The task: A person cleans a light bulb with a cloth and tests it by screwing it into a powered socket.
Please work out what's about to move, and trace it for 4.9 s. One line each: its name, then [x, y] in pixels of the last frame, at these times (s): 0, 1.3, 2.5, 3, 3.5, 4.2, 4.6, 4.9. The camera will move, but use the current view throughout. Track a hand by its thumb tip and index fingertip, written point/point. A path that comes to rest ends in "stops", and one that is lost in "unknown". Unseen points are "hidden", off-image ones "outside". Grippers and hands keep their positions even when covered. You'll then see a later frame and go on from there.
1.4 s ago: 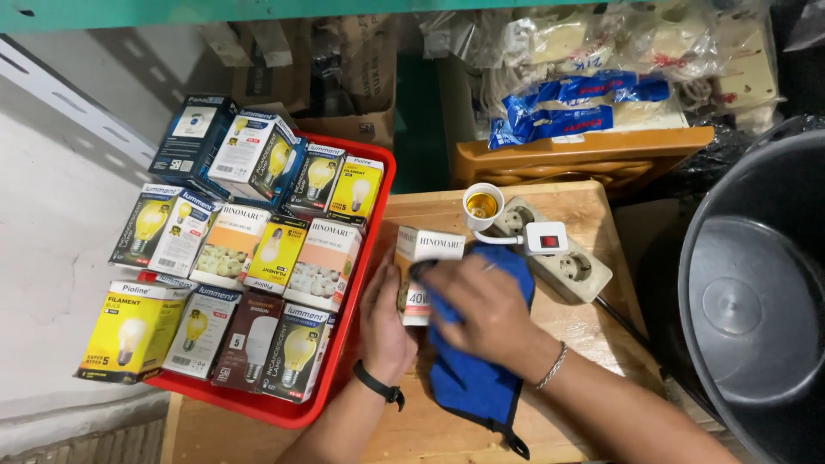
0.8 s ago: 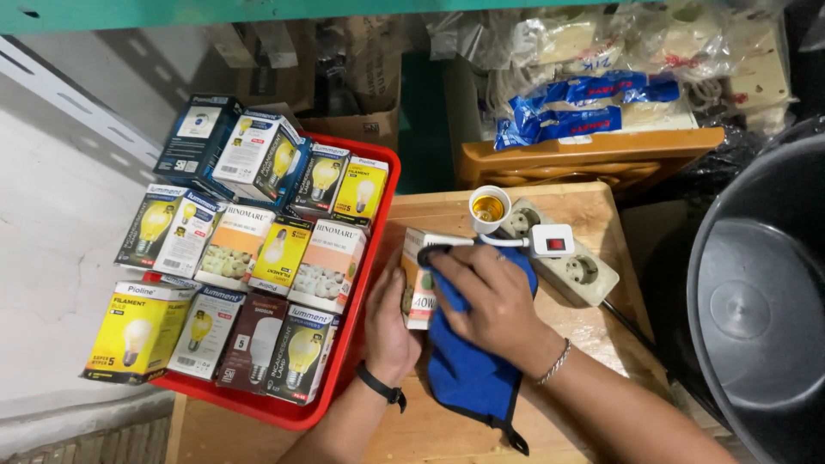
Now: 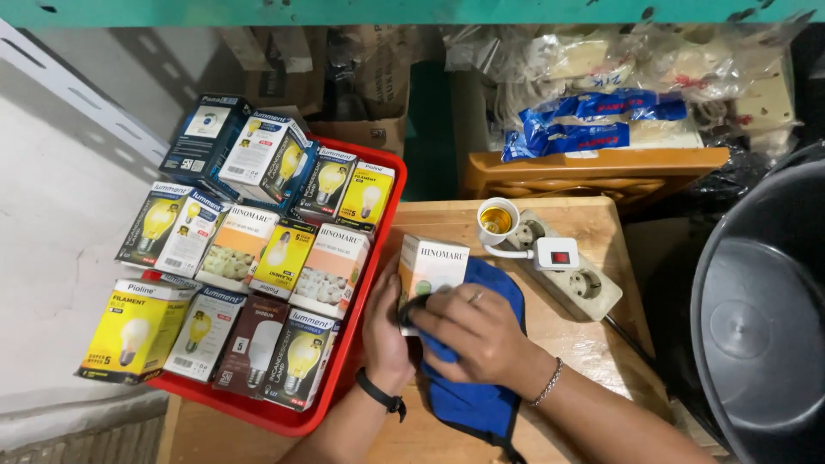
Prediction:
white and orange Hinomaru bulb box: [431, 281] [435, 274] [422, 282] [422, 279] [425, 277] [462, 298] stops
blue cleaning cloth: [474, 380] [471, 380] [473, 373] [478, 383] [486, 385] [500, 372] [495, 366] [491, 363]
left hand: [389, 278]/[398, 250] [400, 277]/[403, 249] [406, 284]/[401, 255] [418, 280]/[402, 248] [413, 281]/[408, 251] [455, 321]/[433, 261] [469, 315]/[452, 274] [456, 309]/[446, 273]
right hand: [422, 338]/[416, 320] [424, 328]/[414, 303] [440, 294]/[433, 273] [435, 325]/[433, 307] [446, 302]/[446, 284] [536, 288]/[531, 273] [520, 279]/[515, 268] [511, 287]/[509, 274]

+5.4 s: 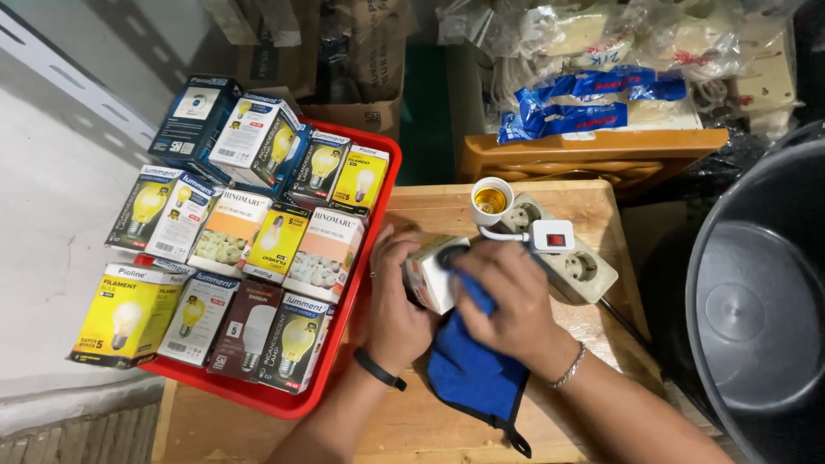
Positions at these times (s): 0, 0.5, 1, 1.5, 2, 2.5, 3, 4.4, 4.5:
right hand: [454, 282]/[454, 265] [430, 322]/[427, 301] [452, 282]/[450, 259] [445, 295]/[445, 267] [437, 295]/[435, 272] [429, 322]/[430, 297] [449, 279]/[451, 257] [449, 285]/[453, 263] [433, 303]/[440, 280]

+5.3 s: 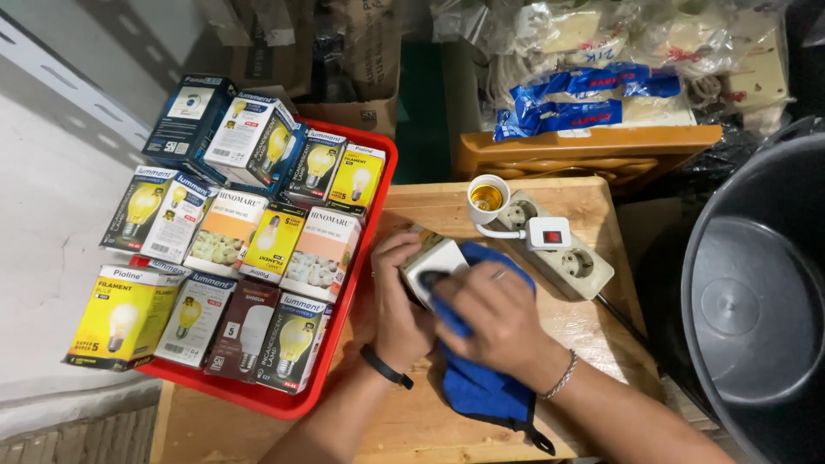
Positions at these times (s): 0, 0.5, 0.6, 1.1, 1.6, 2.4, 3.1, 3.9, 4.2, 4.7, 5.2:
blue cleaning cloth: [487, 374] [491, 360] [491, 361] [495, 373] [510, 377] stops
left hand: [446, 281]/[417, 248] [425, 271]/[408, 239] [429, 270]/[413, 242] [441, 295]/[393, 231] [457, 292]/[405, 229] [426, 291]/[396, 240] [403, 294]/[396, 231] [454, 291]/[401, 240] [452, 288]/[400, 246] [448, 288]/[420, 247] [450, 282]/[416, 249]
right hand: [428, 315]/[437, 290] [456, 271]/[466, 260] [458, 264]/[469, 256] [438, 296]/[468, 247] [444, 301]/[479, 259] [457, 309]/[447, 261] [449, 287]/[455, 243] [434, 296]/[439, 265] [438, 294]/[458, 249] [433, 301]/[442, 270] [424, 290]/[431, 278]

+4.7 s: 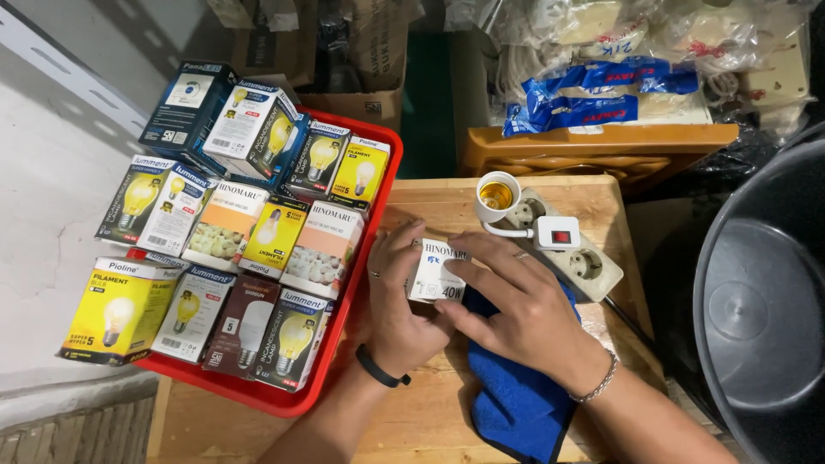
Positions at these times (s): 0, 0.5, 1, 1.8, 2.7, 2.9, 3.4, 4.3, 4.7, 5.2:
white and orange Hinomaru bulb box: [436, 272] [426, 270] [417, 258] [405, 259] [427, 264] [428, 269] [425, 265] [431, 264] stops
left hand: [451, 286]/[422, 245] [453, 280]/[419, 246] [457, 267]/[401, 231] [440, 272]/[390, 235] [457, 274]/[409, 243] [462, 275]/[425, 251] [451, 286]/[415, 239] [468, 289]/[427, 243] [456, 281]/[437, 244] [476, 290]/[423, 244]
right hand: [435, 300]/[446, 268] [427, 290]/[434, 277] [429, 278]/[430, 263] [428, 273]/[417, 253] [447, 250]/[450, 241] [448, 259]/[453, 253] [429, 286]/[420, 255] [448, 283]/[426, 284] [445, 281]/[438, 268] [454, 271]/[435, 275]

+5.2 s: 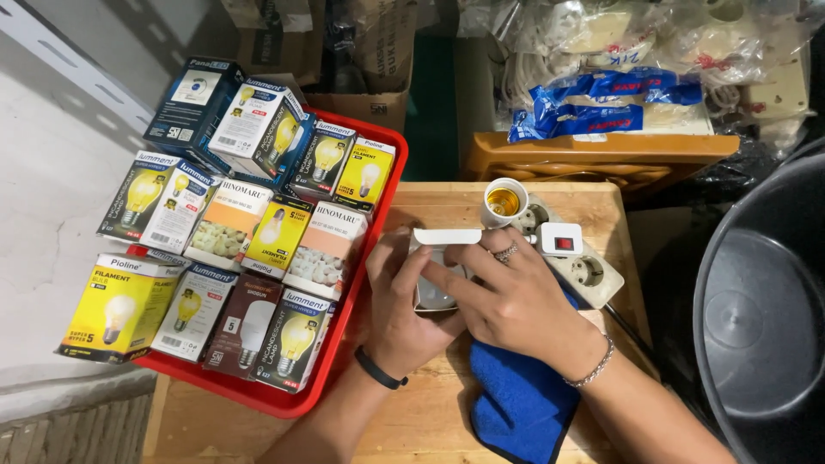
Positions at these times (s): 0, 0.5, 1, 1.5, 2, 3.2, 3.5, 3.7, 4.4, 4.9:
white and orange Hinomaru bulb box: [438, 271] [432, 276] [447, 289] [439, 282] [448, 288] [438, 294] [420, 281] [425, 273] [418, 264] [419, 259]
silver reflector light bulb: [434, 286] [436, 283] [452, 294] [446, 284] [455, 288] [448, 292] [448, 285] [458, 273] [467, 266] [495, 289]
left hand: [478, 294]/[427, 248] [464, 287]/[407, 266] [452, 296]/[430, 283] [455, 286]/[422, 276] [455, 291]/[438, 283] [452, 305]/[416, 274] [454, 307]/[386, 257] [463, 308]/[388, 249] [471, 298]/[367, 235] [467, 332]/[412, 267]
right hand: [458, 276]/[439, 280] [435, 294]/[440, 261] [444, 318]/[454, 271] [436, 299]/[471, 280] [449, 316]/[459, 273] [435, 330]/[468, 281] [437, 324]/[468, 272] [458, 309]/[464, 246] [493, 287]/[495, 228] [514, 326]/[519, 245]

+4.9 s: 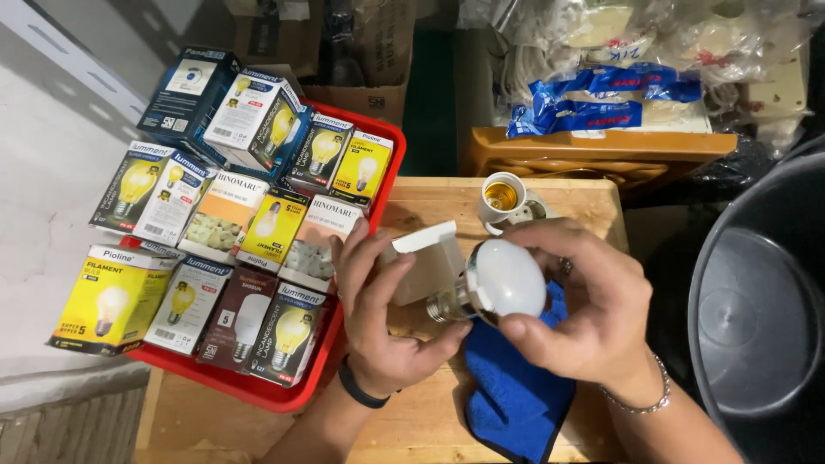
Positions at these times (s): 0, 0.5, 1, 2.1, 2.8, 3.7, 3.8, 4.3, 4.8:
blue cleaning cloth: [516, 380] [516, 380] [519, 386] [495, 338] [500, 314] [522, 316] [516, 321] [544, 316] [523, 307]
silver reflector light bulb: [490, 284] [458, 279] [438, 296] [438, 327] [437, 322] [471, 267] [460, 270] [483, 274] [467, 276]
left hand: [462, 326]/[407, 261] [445, 308]/[428, 257] [440, 292]/[406, 270] [468, 335]/[446, 291] [467, 325]/[447, 280] [467, 302]/[439, 271] [456, 300]/[430, 266] [474, 294]/[455, 268] [471, 294]/[451, 273]
right hand: [508, 320]/[515, 240] [506, 298]/[508, 241] [478, 303]/[484, 275] [501, 372]/[468, 342] [488, 346]/[467, 309] [539, 263]/[537, 251] [522, 266]/[520, 246] [542, 260]/[521, 231] [499, 331]/[489, 288]

